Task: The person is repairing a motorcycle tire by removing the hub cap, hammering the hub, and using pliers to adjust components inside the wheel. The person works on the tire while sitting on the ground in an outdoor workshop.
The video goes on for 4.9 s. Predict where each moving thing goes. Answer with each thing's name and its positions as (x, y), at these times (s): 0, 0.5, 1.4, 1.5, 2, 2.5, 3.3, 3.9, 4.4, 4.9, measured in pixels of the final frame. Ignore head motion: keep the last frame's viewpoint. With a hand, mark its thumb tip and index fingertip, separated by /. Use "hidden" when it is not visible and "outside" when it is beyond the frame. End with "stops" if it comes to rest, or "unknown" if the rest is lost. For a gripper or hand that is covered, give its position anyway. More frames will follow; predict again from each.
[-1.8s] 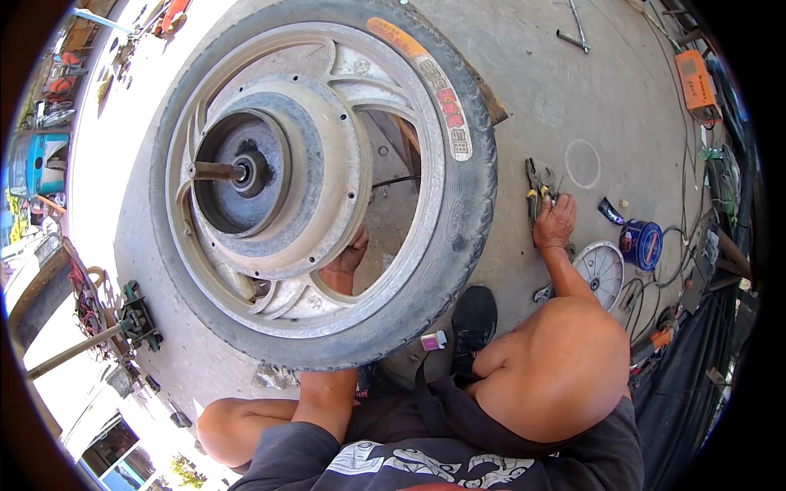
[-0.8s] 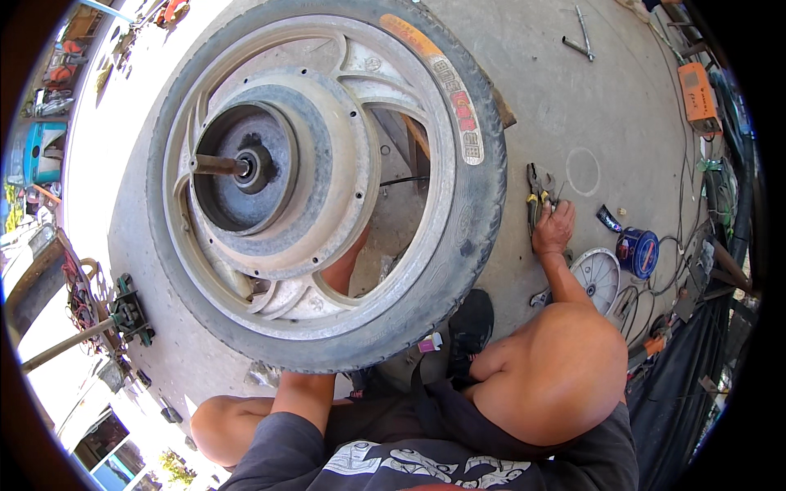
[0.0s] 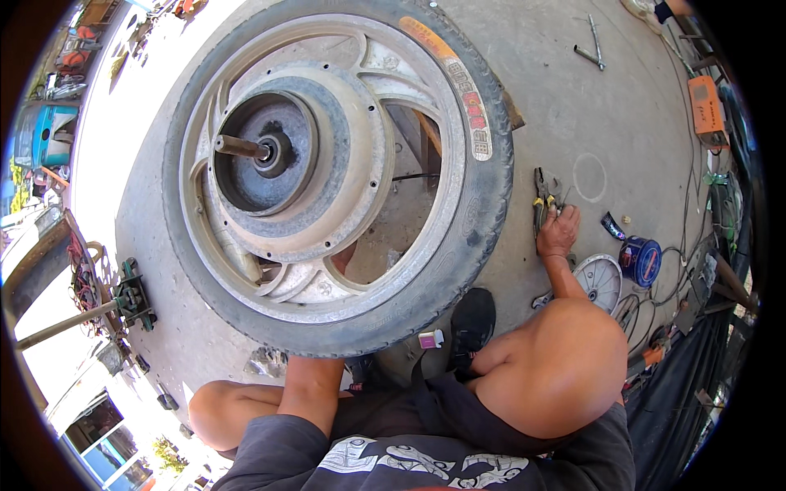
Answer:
left hand: (371, 207)/(364, 203) (371, 205)/(363, 202) (384, 192)/(370, 191) (385, 193)/(371, 192) (364, 197)/(373, 206) (401, 191)/(389, 191) (365, 197)/(368, 195) (381, 188)/(374, 187) (367, 187)/(367, 187) (357, 184)/(364, 190)

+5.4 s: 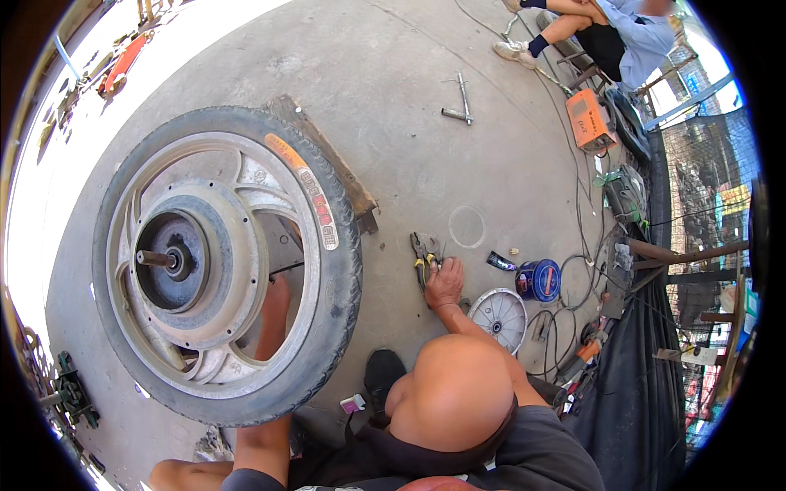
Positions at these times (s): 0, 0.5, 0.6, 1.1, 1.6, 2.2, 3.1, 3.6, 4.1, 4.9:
thin screwdriver with cream handle: (441, 255) (468, 253) (475, 252) (508, 249) (599, 257) (357, 400) (380, 403) (370, 420) (362, 410) (381, 396)
handful of small dark screws: hidden hidden hidden hidden hidden (306, 410) (328, 418) (321, 417) (324, 416) hidden
left hand: (271, 277)/(278, 283) (308, 298)/(314, 307) (318, 301)/(323, 311) (345, 327)/(351, 334) (376, 360)/(372, 368) (289, 380)/(300, 382) (328, 395)/(327, 401) (321, 394)/(323, 406) (321, 392)/(322, 407) (336, 395)/(336, 400)
right hand: (433, 263)/(443, 265) (428, 259)/(439, 259) (433, 257)/(442, 257) (499, 244)/(493, 250) (585, 240)/(575, 254) (325, 424)/(319, 402) (357, 414)/(359, 402) (352, 423)/(349, 416) (348, 412)/(348, 405) (359, 401)/(361, 387)

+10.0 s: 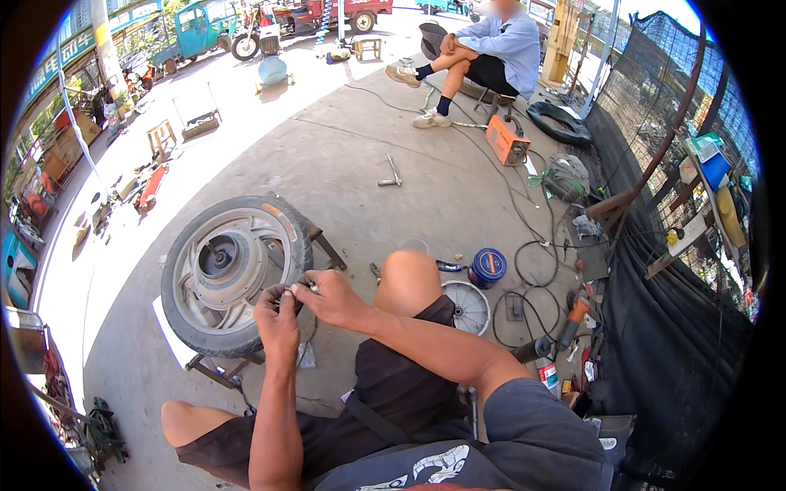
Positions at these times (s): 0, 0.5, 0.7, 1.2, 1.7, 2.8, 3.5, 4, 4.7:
left hand: (288, 293)/(293, 291) (286, 289)/(295, 294) (290, 292)/(297, 298) (284, 291)/(290, 299) (285, 294)/(290, 292) (285, 293)/(291, 295) (279, 292)/(287, 308) (287, 300)/(291, 294) (283, 293)/(289, 299)

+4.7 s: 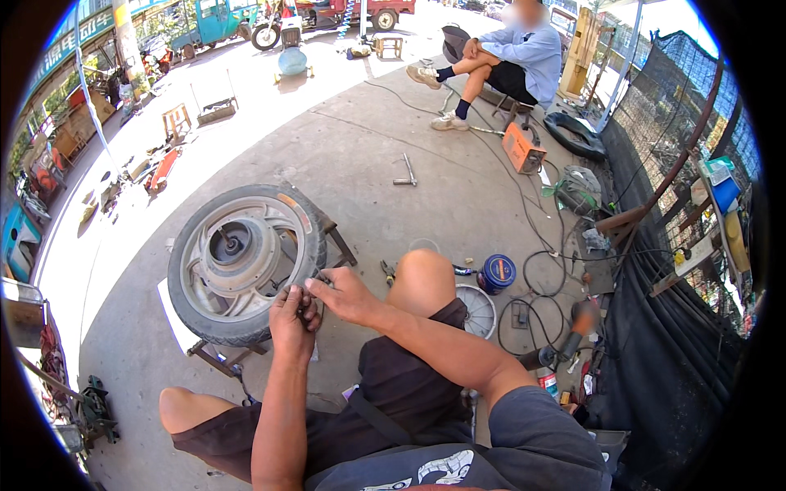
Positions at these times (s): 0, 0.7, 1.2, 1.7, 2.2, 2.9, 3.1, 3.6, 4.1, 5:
thin screwdriver with cream handle: (325, 281) (338, 252) (409, 176) (409, 211) (407, 221) (409, 220) (410, 219) (431, 160) (457, 110) (394, 239)
handful of small dark screws: (303, 311) (294, 306) (286, 292) hidden hidden hidden hidden hidden hidden hidden
left hand: (295, 285)/(301, 291) (288, 292)/(292, 286) (278, 264)/(288, 276) (337, 252)/(310, 207) (335, 252)/(302, 205) (335, 256)/(305, 209) (346, 260)/(321, 213) (325, 270)/(299, 230) (313, 280)/(287, 240) (319, 219)/(353, 167)
right hand: (309, 282)/(313, 291) (327, 261)/(331, 250) (386, 189)/(397, 195) (386, 220)/(408, 167) (389, 230)/(411, 170) (389, 231)/(410, 175) (387, 229)/(402, 185) (413, 166)/(437, 130) (430, 125)/(445, 77) (386, 213)/(359, 192)

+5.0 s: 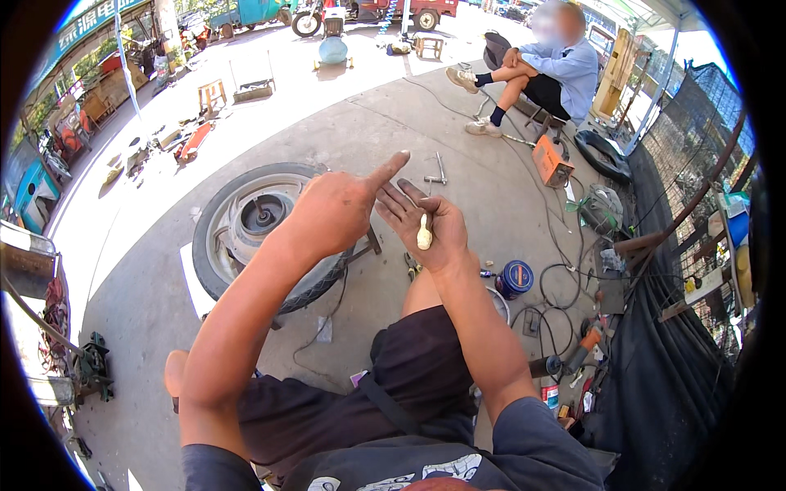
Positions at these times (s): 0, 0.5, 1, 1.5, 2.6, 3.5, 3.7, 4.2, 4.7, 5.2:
thin screwdriver with cream handle: (425, 228) (423, 225) (433, 211) (402, 184) (396, 220) (401, 230) (401, 228) (399, 233) (392, 240) (392, 242)
handful of small dark screws: hidden hidden hidden hidden hidden hidden (287, 238) (293, 242) (301, 242) (321, 257)
left hand: (359, 198)/(398, 153) (351, 218)/(397, 175) (351, 228)/(349, 202) (339, 256)/(345, 251) (337, 253)/(343, 252) (309, 223)/(313, 211) (293, 205)/(299, 196) (298, 218)/(304, 206) (303, 227)/(309, 210) (323, 238)/(329, 228)
right hand: (421, 201)/(395, 180) (424, 195)/(391, 171) (419, 209)/(415, 185) (390, 181)/(390, 160) (378, 220)/(371, 220) (383, 233)/(376, 229) (383, 233)/(376, 228) (384, 240)/(375, 234) (376, 245)/(371, 235) (373, 245)/(370, 239)

